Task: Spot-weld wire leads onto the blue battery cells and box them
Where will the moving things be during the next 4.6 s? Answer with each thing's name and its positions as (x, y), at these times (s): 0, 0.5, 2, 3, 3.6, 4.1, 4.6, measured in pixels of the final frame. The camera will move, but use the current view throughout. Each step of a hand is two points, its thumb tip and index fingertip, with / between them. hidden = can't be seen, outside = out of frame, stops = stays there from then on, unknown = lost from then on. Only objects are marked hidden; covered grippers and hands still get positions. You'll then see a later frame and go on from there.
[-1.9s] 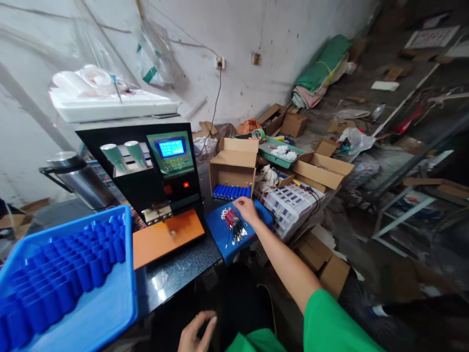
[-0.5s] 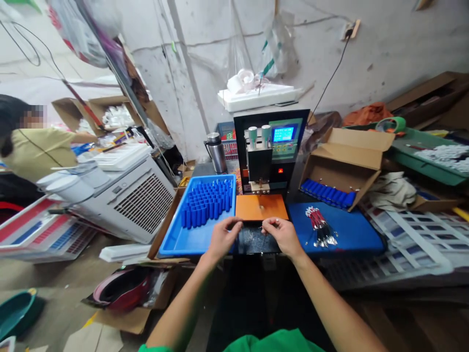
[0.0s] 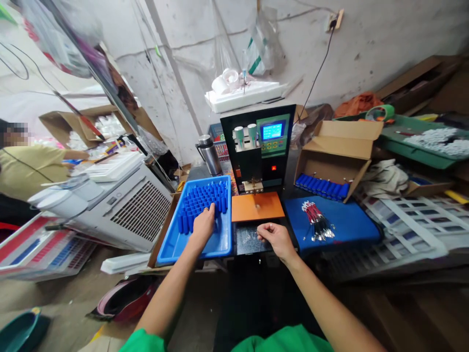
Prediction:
blue battery cell: hidden (213, 208) (251, 195) stops
red and black wire lead: (255, 234) (264, 225) (259, 191) stops
left hand: (211, 219)/(214, 205) (223, 209)/(218, 205) (261, 198)/(259, 197) stops
right hand: (257, 227)/(258, 231) (267, 220)/(266, 224) (259, 189)/(257, 191) stops

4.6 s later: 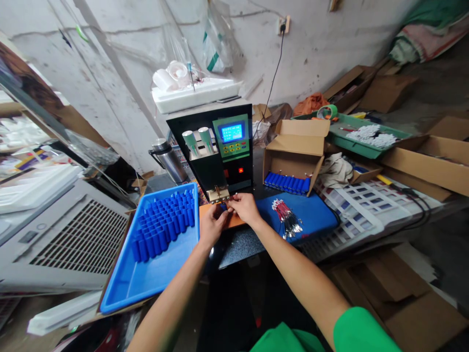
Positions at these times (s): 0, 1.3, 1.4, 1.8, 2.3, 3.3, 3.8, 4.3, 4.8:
red and black wire lead: (227, 202) (231, 211) (231, 212) (229, 217) (233, 212) (234, 206) (227, 203) stops
left hand: (231, 209)/(228, 209) (220, 215)/(219, 214) (218, 221)/(218, 220) (224, 223)/(224, 225) (228, 221)/(228, 213) (229, 210)/(229, 208) stops
right hand: (226, 200)/(225, 203) (230, 206)/(234, 212) (230, 206)/(235, 213) (230, 212)/(232, 214) (235, 208)/(236, 211) (236, 202)/(238, 207) (226, 201)/(228, 205) stops

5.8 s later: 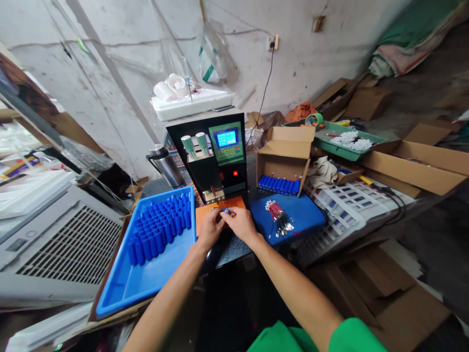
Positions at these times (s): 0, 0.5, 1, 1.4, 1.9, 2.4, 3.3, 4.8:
blue battery cell: (226, 212) (279, 190) (292, 180) (297, 181) hidden hidden hidden hidden
red and black wire lead: (227, 210) (278, 185) (294, 174) hidden hidden hidden hidden hidden
red and black wire lead: hidden hidden hidden hidden (276, 200) (281, 187) (223, 222) (229, 209)
left hand: (227, 215)/(227, 213) (229, 211)/(227, 208) (230, 214)/(230, 214) (231, 214)/(231, 214) (230, 213)/(231, 214) (231, 214)/(231, 214) (224, 229)/(226, 233) (226, 211)/(223, 213)
right hand: (223, 213)/(225, 218) (275, 188)/(274, 181) (291, 185)/(292, 179) (287, 188)/(286, 184) (277, 198)/(278, 203) (281, 180)/(281, 184) (218, 224)/(222, 226) (230, 205)/(232, 209)

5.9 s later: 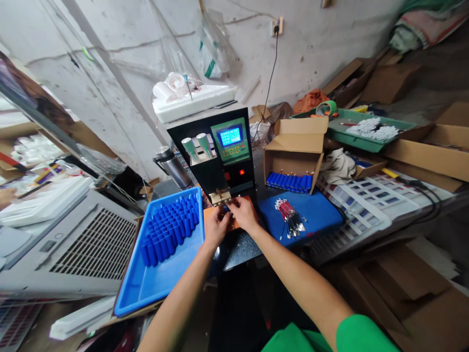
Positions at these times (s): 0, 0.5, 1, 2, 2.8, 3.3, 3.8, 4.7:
red and black wire lead: (229, 202) (230, 203) (233, 209) (233, 216) (236, 205) (231, 204) (230, 204) hidden
left hand: (231, 211)/(231, 209) (231, 212)/(231, 209) (227, 222)/(228, 222) (229, 223)/(231, 217) (232, 211)/(231, 209) stops
right hand: (227, 201)/(228, 204) (228, 204)/(230, 207) (231, 204)/(235, 211) (233, 211)/(235, 214) (237, 202)/(241, 206) (231, 201)/(234, 207) (228, 202)/(230, 207) unknown

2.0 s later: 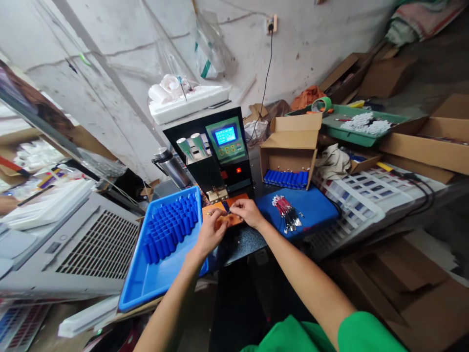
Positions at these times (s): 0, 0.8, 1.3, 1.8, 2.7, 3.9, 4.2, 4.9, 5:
blue battery cell: (226, 206) (221, 207) (222, 208) (221, 209) (223, 209) (294, 174) hidden hidden hidden
red and black wire lead: (230, 213) (233, 202) (228, 201) (227, 202) hidden (295, 168) hidden hidden hidden
left hand: (226, 220)/(228, 214) (229, 208)/(228, 207) (229, 209)/(229, 203) (228, 209)/(230, 202) (229, 210)/(230, 204) (235, 210)/(235, 208) stops
right hand: (230, 208)/(232, 211) (234, 200)/(238, 203) (228, 199)/(231, 204) (226, 200)/(227, 204) unknown

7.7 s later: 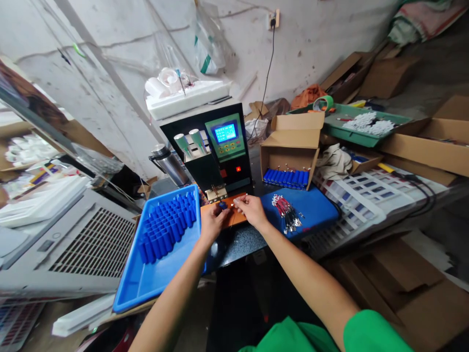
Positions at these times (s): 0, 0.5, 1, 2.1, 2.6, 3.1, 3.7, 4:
blue battery cell: (221, 207) (222, 208) (221, 208) (220, 209) (225, 208) (225, 205) (227, 214) (219, 208)
red and black wire lead: (233, 204) (227, 201) (227, 200) (227, 203) (229, 209) (227, 214) (234, 204) (234, 203)
left hand: (231, 208)/(229, 207) (230, 209)/(230, 204) (229, 208)/(229, 201) (230, 210)/(229, 204) (222, 224)/(224, 224) (224, 218)/(226, 219) (230, 219)/(230, 207) (227, 210)/(226, 208)
right hand: (233, 198)/(235, 203) (225, 198)/(226, 201) (224, 199)/(224, 201) (225, 205)/(229, 210) (226, 202)/(232, 209) (226, 214)/(227, 217) (236, 199)/(239, 203) (235, 198)/(238, 203)

